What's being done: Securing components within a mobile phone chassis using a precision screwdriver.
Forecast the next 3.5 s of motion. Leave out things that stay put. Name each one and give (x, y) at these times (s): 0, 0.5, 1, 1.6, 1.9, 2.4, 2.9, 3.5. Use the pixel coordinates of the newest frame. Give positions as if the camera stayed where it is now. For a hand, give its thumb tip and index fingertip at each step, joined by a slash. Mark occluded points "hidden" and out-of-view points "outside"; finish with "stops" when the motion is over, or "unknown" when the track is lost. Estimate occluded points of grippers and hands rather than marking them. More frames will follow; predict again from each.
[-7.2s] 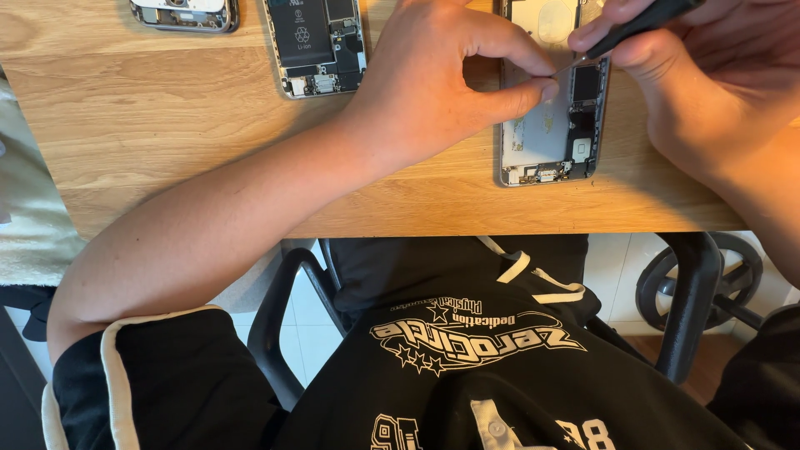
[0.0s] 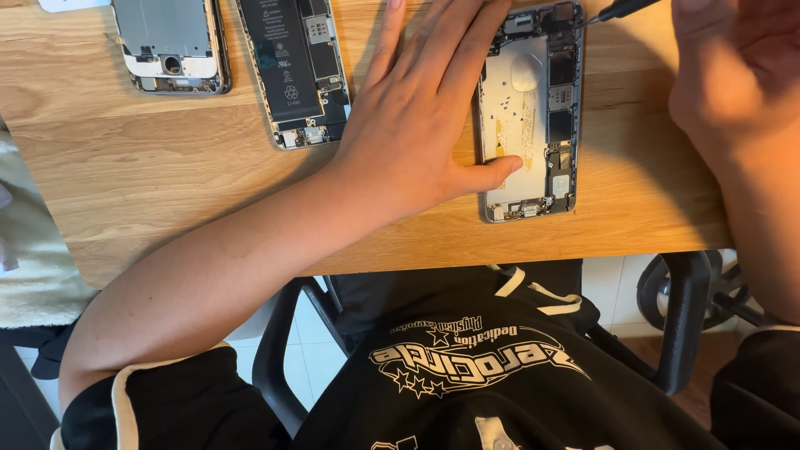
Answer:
black precision screwdriver: hidden (623, 17) (604, 51) (573, 105) (600, 76) (604, 77) (605, 80) (609, 82)
left hand: (523, 166)/outside (525, 167)/outside (525, 208)/(520, 27) (517, 235)/(526, 41) (535, 185)/(538, 104) (527, 143)/(519, 138) (530, 144)/(524, 138) (527, 154)/(533, 126)

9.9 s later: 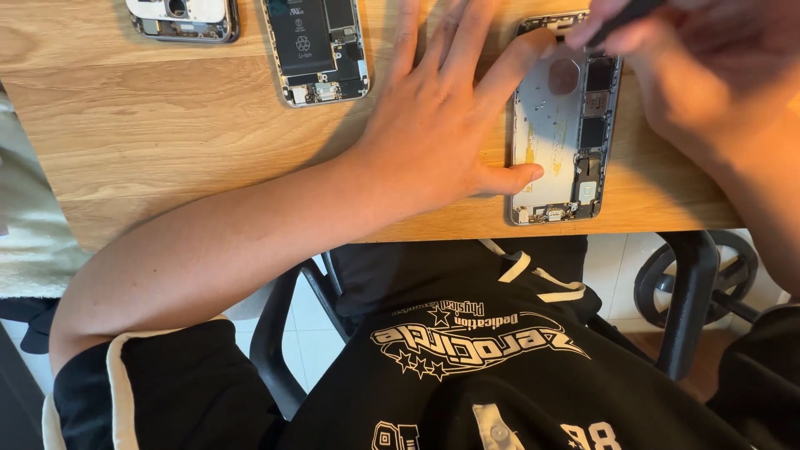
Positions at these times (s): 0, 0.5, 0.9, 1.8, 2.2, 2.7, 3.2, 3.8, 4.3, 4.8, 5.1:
black precision screwdriver: (619, 19) (600, 76) (653, 34) (658, 41) (665, 41) (702, 65) (663, 49) (652, 59) (657, 96) (666, 96) (668, 110)
open phone chassis without battery: (565, 119) (564, 118) (562, 116) (562, 116) (562, 116) (560, 99) (536, 71) stops
left hand: (539, 174)/(544, 35) (533, 179)/(542, 46) (550, 128)/(545, 111) (554, 117)/(550, 110) (551, 191)/(570, 23) (531, 242)/(563, 48) (508, 197)/(531, 0) (512, 188)/outside (518, 190)/outside (514, 189)/outside (527, 180)/outside
right hand: (609, 12)/(607, 42) (578, 118)/(631, 37) (621, 65)/(611, 45) (625, 72)/(615, 50) (633, 69)/(624, 50) (631, 84)/(633, 76) (591, 79)/(612, 81) (607, 101)/(714, 27) (596, 147)/(706, 97) (667, 88)/(712, 95) (700, 123)/(618, 112)

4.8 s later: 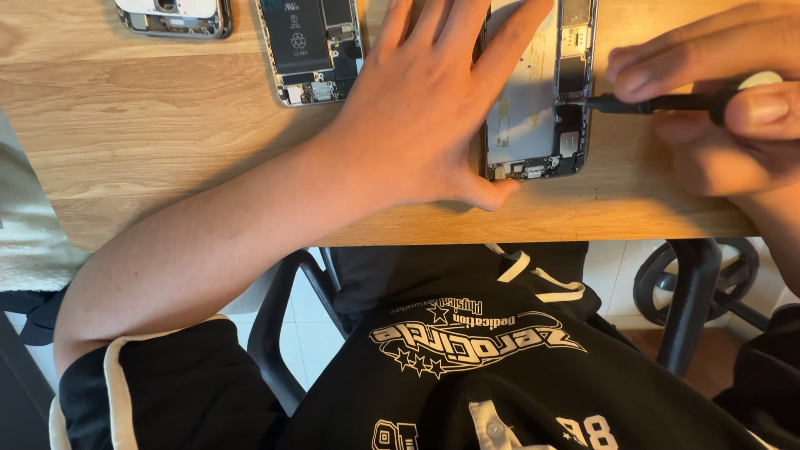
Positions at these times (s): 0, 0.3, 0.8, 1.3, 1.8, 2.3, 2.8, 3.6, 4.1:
black precision screwdriver: (675, 103) (677, 116) (664, 39) (622, 45) (615, 42) (648, 43) (658, 39) (675, 42) (681, 45)
open phone chassis without battery: (540, 75) (536, 74) (548, 91) (562, 109) stops
left hand: (515, 193)/outside (527, 185)/outside (528, 201)/outside (538, 207)/(547, 14) (536, 207)/(540, 15) (561, 115)/(544, 105) (563, 104)/(559, 92) (561, 109)/(559, 97) (545, 243)/(581, 35)
right hand: (676, 94)/(724, 104) (710, 132)/(625, 117) (608, 64)/(608, 65) (561, 56)/(577, 83) (572, 41)/(583, 73) (654, 29)/(633, 31) (666, 36)/(647, 25) (653, 52)/(642, 45) (667, 56)/(648, 43)

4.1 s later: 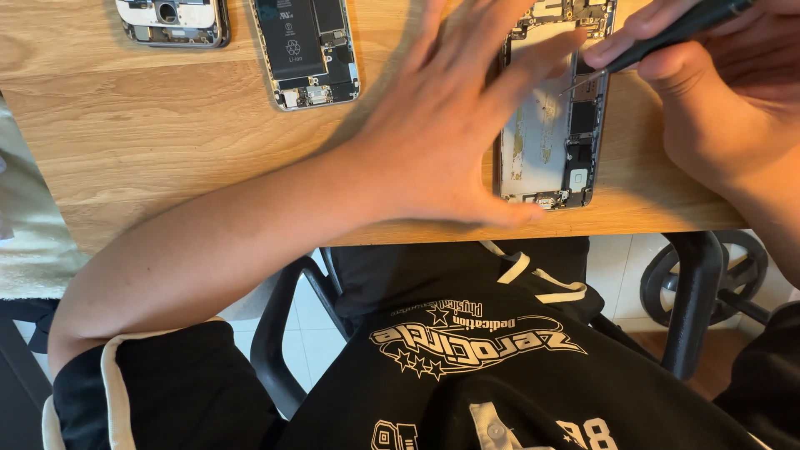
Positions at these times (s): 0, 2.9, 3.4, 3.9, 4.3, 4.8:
black precision screwdriver: (668, 36) (660, 153) (628, 187) (620, 110) (609, 39) (608, 37)
open phone chassis without battery: (554, 99) hidden hidden (530, 69) (541, 89) (540, 92)
right hand: (654, 47)/(636, 36) (702, 173)/(603, 148) (634, 226)/(583, 188) (596, 146)/(559, 147) (568, 50)/(577, 57) (580, 35)/(580, 42)

